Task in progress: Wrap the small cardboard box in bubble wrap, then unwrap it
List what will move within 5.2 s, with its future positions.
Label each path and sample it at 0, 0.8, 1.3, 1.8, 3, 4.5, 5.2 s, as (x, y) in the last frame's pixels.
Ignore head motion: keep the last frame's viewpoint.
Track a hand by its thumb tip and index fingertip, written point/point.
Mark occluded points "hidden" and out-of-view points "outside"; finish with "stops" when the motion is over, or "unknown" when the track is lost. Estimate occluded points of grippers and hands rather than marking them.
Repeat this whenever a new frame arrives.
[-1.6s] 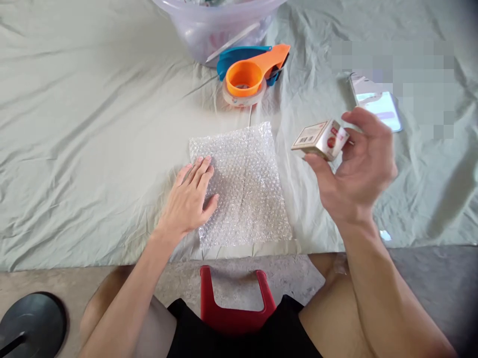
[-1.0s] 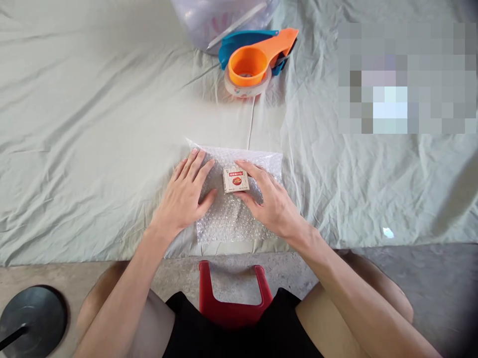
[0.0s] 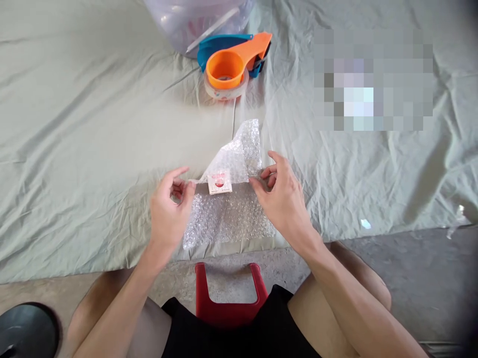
bubble wrap sheet: (226, 194) (218, 182) (214, 180) (210, 179) (219, 182) (223, 206) (222, 204)
left hand: (192, 181)/(189, 170) (209, 176)/(204, 193) (206, 177)/(205, 188) (206, 180)/(207, 186) (215, 175)/(168, 145) (202, 178)/(228, 158) (201, 196)/(225, 177)
right hand: (252, 179)/(263, 154) (230, 185)/(221, 176) (224, 196)/(208, 183) (225, 200)/(214, 164) (222, 173)/(231, 151) (233, 178)/(217, 175) (238, 190)/(214, 173)

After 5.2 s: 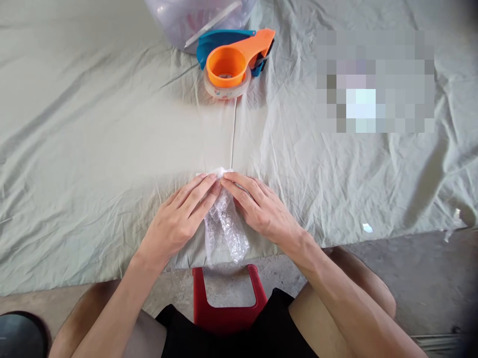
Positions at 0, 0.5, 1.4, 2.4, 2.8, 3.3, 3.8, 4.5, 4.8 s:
bubble wrap sheet: (223, 211) (217, 206) (219, 184) (220, 188) (216, 188) (219, 188) (217, 189) stops
left hand: (200, 202)/(227, 182) (209, 194)/(227, 184) (219, 185)/(213, 182) (222, 201)/(223, 168) (227, 199)/(219, 173) (220, 197)/(218, 172) (220, 198)/(217, 173) (219, 199)/(216, 176) (225, 201)/(212, 174)
right hand: (239, 194)/(214, 178) (228, 193)/(212, 180) (225, 189)/(230, 199) (223, 197)/(212, 176) (219, 197)/(217, 177) (223, 196)/(216, 176) (209, 218)/(236, 170) (207, 213)/(210, 173) (305, 298)/(294, 311)

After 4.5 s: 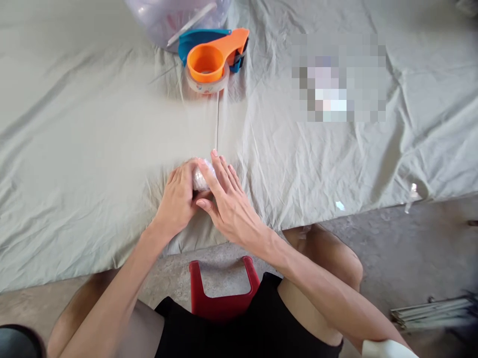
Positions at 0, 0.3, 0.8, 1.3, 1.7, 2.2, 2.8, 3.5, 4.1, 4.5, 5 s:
clear tape strip: hidden hidden hidden (308, 212) (282, 202) (246, 188) (199, 169) (198, 171) (195, 174) (196, 176) (194, 178)
left hand: (207, 186)/(203, 164) (213, 188)/(199, 163) (211, 188)/(198, 163) (216, 190)/(201, 163) (217, 189)/(205, 162) (218, 183)/(205, 166) (215, 184)/(178, 137) (215, 186)/(197, 148) (216, 186)/(204, 168) (213, 180)/(206, 166) (207, 181)/(204, 168)
right hand: (195, 197)/(195, 159) (286, 266)/(274, 273) (306, 224)/(307, 232) (319, 227)/(308, 229) (316, 172)/(326, 172) (209, 157)/(201, 167) (204, 157)/(200, 166) (192, 158)/(198, 165) (202, 164)/(198, 174) (203, 172)/(196, 178) (202, 190)/(191, 173)

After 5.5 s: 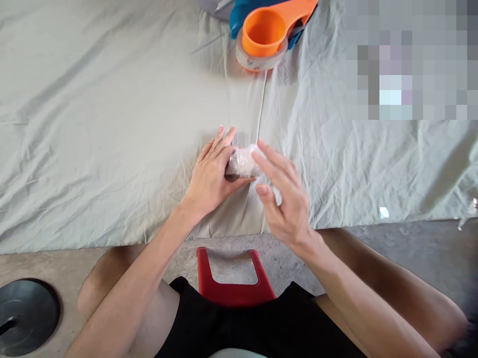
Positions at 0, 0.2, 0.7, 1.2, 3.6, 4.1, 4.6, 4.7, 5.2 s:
bubble wrap sheet: (243, 162) (244, 162) (244, 161) (248, 162) (246, 162) (249, 161) (253, 169) (251, 170) (249, 176)
left hand: (251, 172)/(241, 151) (252, 173)/(243, 143) (243, 167)/(240, 138) (252, 176)/(241, 145) (113, 125)/(130, 109) (245, 170)/(245, 152) (250, 177)/(243, 162) (249, 177)/(243, 163) (251, 185)/(246, 143)
right hand: (254, 186)/(252, 142) (247, 166)/(242, 118) (242, 166)/(228, 146) (246, 181)/(272, 126) (365, 109)/(321, 83) (254, 178)/(259, 148) (259, 180)/(261, 157) (257, 179)/(259, 161) (262, 190)/(270, 154)

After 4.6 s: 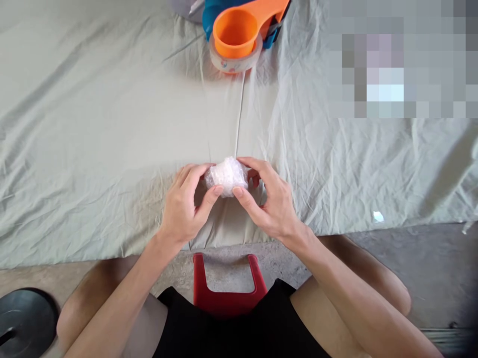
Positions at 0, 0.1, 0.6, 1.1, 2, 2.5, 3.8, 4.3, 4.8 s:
bubble wrap sheet: (226, 176) (226, 177) (219, 184) (223, 182) (221, 181) (218, 175) (208, 166) (210, 165) (208, 162)
left hand: (221, 185)/(216, 169) (221, 184)/(217, 170) (225, 193)/(210, 151) (212, 190)/(224, 170) (216, 190)/(220, 162) (209, 186)/(225, 165) (204, 176)/(209, 148) (203, 177)/(209, 150) (205, 173)/(208, 147)
right hand: (230, 188)/(233, 163) (229, 187)/(233, 167) (234, 199)/(232, 162) (239, 181)/(232, 184) (246, 178)/(236, 185) (241, 191)/(232, 195) (235, 199)/(227, 204) (227, 191)/(238, 198) (225, 206)/(228, 226)

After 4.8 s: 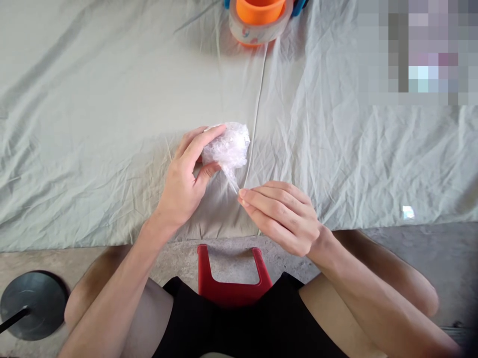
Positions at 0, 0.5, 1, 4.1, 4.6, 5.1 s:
bubble wrap sheet: (226, 146) (227, 150) (226, 145) (227, 143) (221, 136) (224, 133)
clear tape strip: (234, 185) (257, 181) (246, 195) (275, 193) (257, 196) (285, 219)
left hand: (223, 158)/(227, 129) (223, 163)/(231, 130) (217, 148)/(221, 122) (257, 170)/(261, 164) (237, 151)/(237, 166) (224, 135)/(227, 144)
right hand: (244, 194)/(246, 217) (268, 177)/(271, 190) (255, 210)/(259, 234) (291, 214)/(289, 232) (278, 226)/(273, 243) (291, 224)/(296, 234)

